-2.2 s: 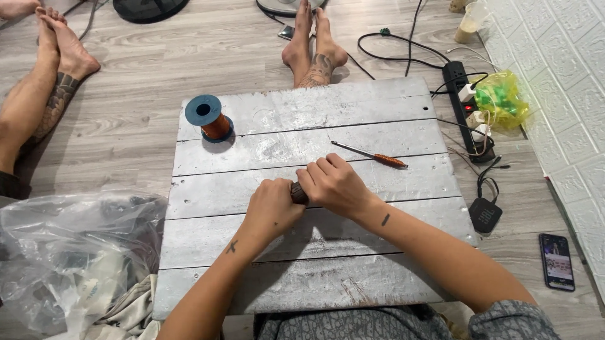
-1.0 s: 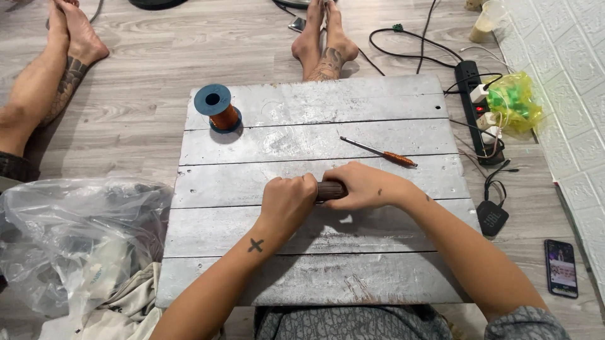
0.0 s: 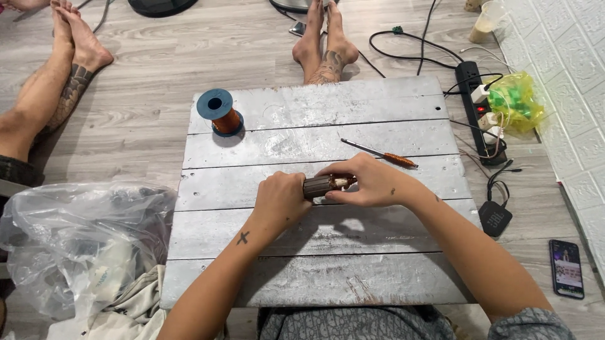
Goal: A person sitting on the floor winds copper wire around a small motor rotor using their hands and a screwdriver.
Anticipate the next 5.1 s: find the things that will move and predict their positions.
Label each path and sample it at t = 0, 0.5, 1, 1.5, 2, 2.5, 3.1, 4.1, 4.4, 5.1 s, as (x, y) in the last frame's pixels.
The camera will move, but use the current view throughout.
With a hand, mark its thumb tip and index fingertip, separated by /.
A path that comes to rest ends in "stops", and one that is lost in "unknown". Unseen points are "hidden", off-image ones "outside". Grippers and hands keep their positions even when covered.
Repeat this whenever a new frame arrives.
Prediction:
small motor rotor with copper windings: (317, 186) (318, 189) (314, 185) (312, 186) (318, 189) (322, 188) (315, 179) (318, 184) (315, 188) (333, 149)
left hand: (304, 193)/(297, 193) (307, 200)/(302, 199) (304, 189)/(292, 192) (301, 191)/(295, 191) (312, 190)/(297, 194) (313, 189)/(299, 194) (308, 183)/(294, 187) (308, 185)/(296, 191) (306, 190)/(296, 197) (238, 168)/(146, 111)
right hand: (328, 195)/(319, 180) (329, 201)/(315, 182) (325, 195)/(316, 173) (321, 194)/(315, 174) (322, 197)/(318, 178) (329, 188)/(327, 170) (325, 191)/(323, 177) (323, 192)/(318, 174) (320, 195)/(318, 178) (334, 161)/(333, 141)

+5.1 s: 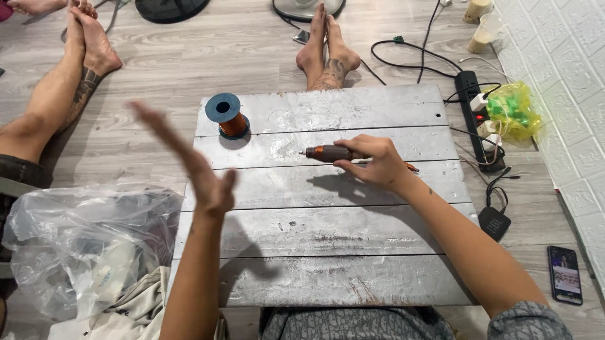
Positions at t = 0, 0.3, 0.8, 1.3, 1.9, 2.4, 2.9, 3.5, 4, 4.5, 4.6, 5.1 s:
small motor rotor with copper windings: (335, 153) (343, 141) (370, 110) (322, 153) (318, 180) (303, 172) (303, 171) (315, 181) (302, 170) (284, 123) (277, 103) (275, 99)
left hand: (245, 169)/(159, 114) (186, 182)/(98, 137) (273, 159)/(279, 159) (338, 155)/(323, 138) (326, 184)/(322, 175) (313, 179)/(310, 158) (309, 175)/(307, 155) (315, 184)/(314, 169) (295, 171)/(296, 162) (290, 128)/(279, 122) (284, 110)/(270, 100) (291, 111)/(273, 90)
right hand: (336, 165)/(335, 146) (344, 153)/(343, 132) (379, 112)/(364, 120) (322, 166)/(311, 172) (320, 174)/(311, 141) (346, 171)/(330, 173) (315, 183)/(324, 122) (339, 149)/(341, 161) (309, 138)/(314, 143) (303, 131)/(311, 151) (309, 125)/(311, 147) (326, 161)/(314, 173)

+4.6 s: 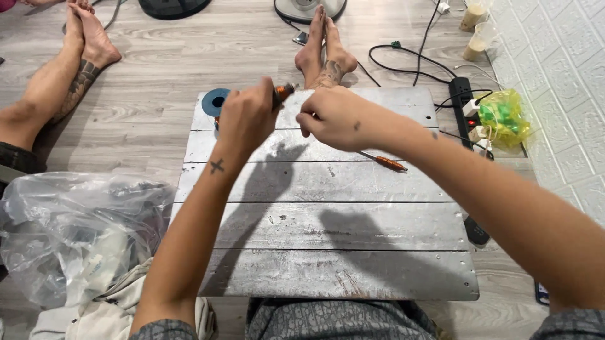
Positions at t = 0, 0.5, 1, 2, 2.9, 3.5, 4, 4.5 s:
small motor rotor with copper windings: (274, 96) (272, 92) (285, 171) (276, 86) (296, 156) (290, 174) (281, 159) (289, 183)
left hand: (280, 104)/(267, 93) (288, 105)/(270, 83) (297, 190)/(288, 155) (293, 103)/(278, 86) (306, 170)/(293, 150) (301, 192)/(294, 169) (293, 171)/(279, 154) (300, 199)/(293, 175)
right hand: (305, 118)/(307, 140) (321, 156)/(309, 168) (295, 147)/(297, 159) (327, 127)/(326, 130) (328, 149)/(323, 151) (320, 163)/(313, 162) (312, 176)/(311, 178) (315, 169)/(311, 180)

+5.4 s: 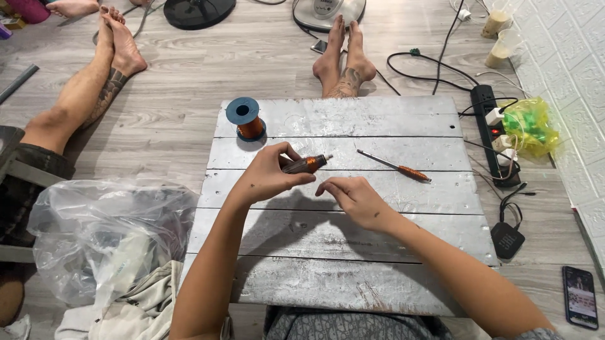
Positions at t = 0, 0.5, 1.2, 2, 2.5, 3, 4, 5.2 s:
small motor rotor with copper windings: (298, 167) (313, 218) (306, 167) (319, 194) (313, 177) (308, 166) (315, 179) (312, 190)
left hand: (312, 179)/(299, 165) (318, 229)/(313, 214) (321, 176)/(317, 164) (332, 206)/(327, 189) (329, 188)/(319, 173) (327, 170)/(319, 179) (328, 188)/(317, 191) (326, 200)/(313, 210)
right hand: (326, 183)/(318, 194) (335, 199)/(332, 195) (339, 184)/(332, 175) (348, 180)/(341, 182) (341, 183)/(335, 178) (338, 179)/(336, 185) (346, 186)/(329, 177) (334, 186)/(332, 189)

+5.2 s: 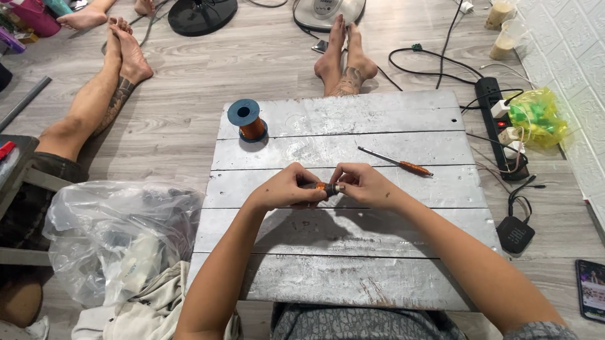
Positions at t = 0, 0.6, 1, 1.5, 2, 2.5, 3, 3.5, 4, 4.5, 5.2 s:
small motor rotor with copper windings: (313, 188) (317, 183) (311, 174) (310, 188) (314, 195) (312, 183) (311, 175) (316, 199) (321, 196) (319, 184) (312, 172)
left hand: (327, 197)/(314, 207) (332, 193)/(322, 201) (322, 171)/(316, 186) (320, 193)/(312, 202) (325, 201)/(316, 204) (326, 188)/(319, 197) (325, 175)/(317, 188) (329, 207)/(315, 216) (336, 204)/(322, 207) (334, 191)/(325, 189) (326, 170)/(318, 181)
right hand: (335, 183)/(334, 186) (334, 182)/(334, 182) (334, 181)/(333, 185) (335, 189)/(334, 188) (332, 192)/(333, 193) (334, 188)/(333, 185) (332, 192)/(335, 189) (335, 200)/(340, 202) (335, 196)/(341, 193) (337, 188)/(339, 186) (338, 187)/(334, 182)

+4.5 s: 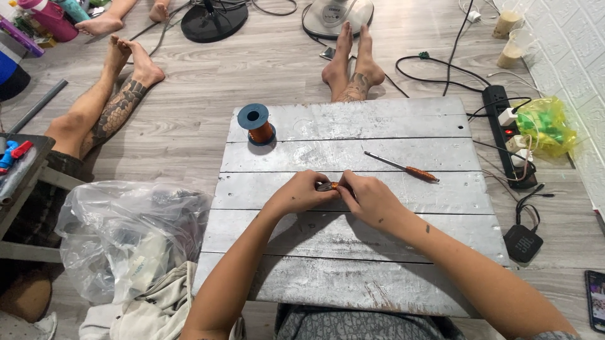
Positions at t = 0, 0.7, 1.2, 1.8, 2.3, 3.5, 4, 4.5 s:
small motor rotor with copper windings: (323, 187) (317, 175) (316, 176) (318, 178) (323, 207) (324, 195) (325, 195) (329, 205)
left hand: (338, 194)/(329, 193) (330, 173)/(322, 184) (329, 176)/(320, 186) (333, 184)/(323, 193) (337, 218)/(331, 216) (335, 178)/(338, 193) (335, 177)/(343, 185) (336, 185)/(343, 184)

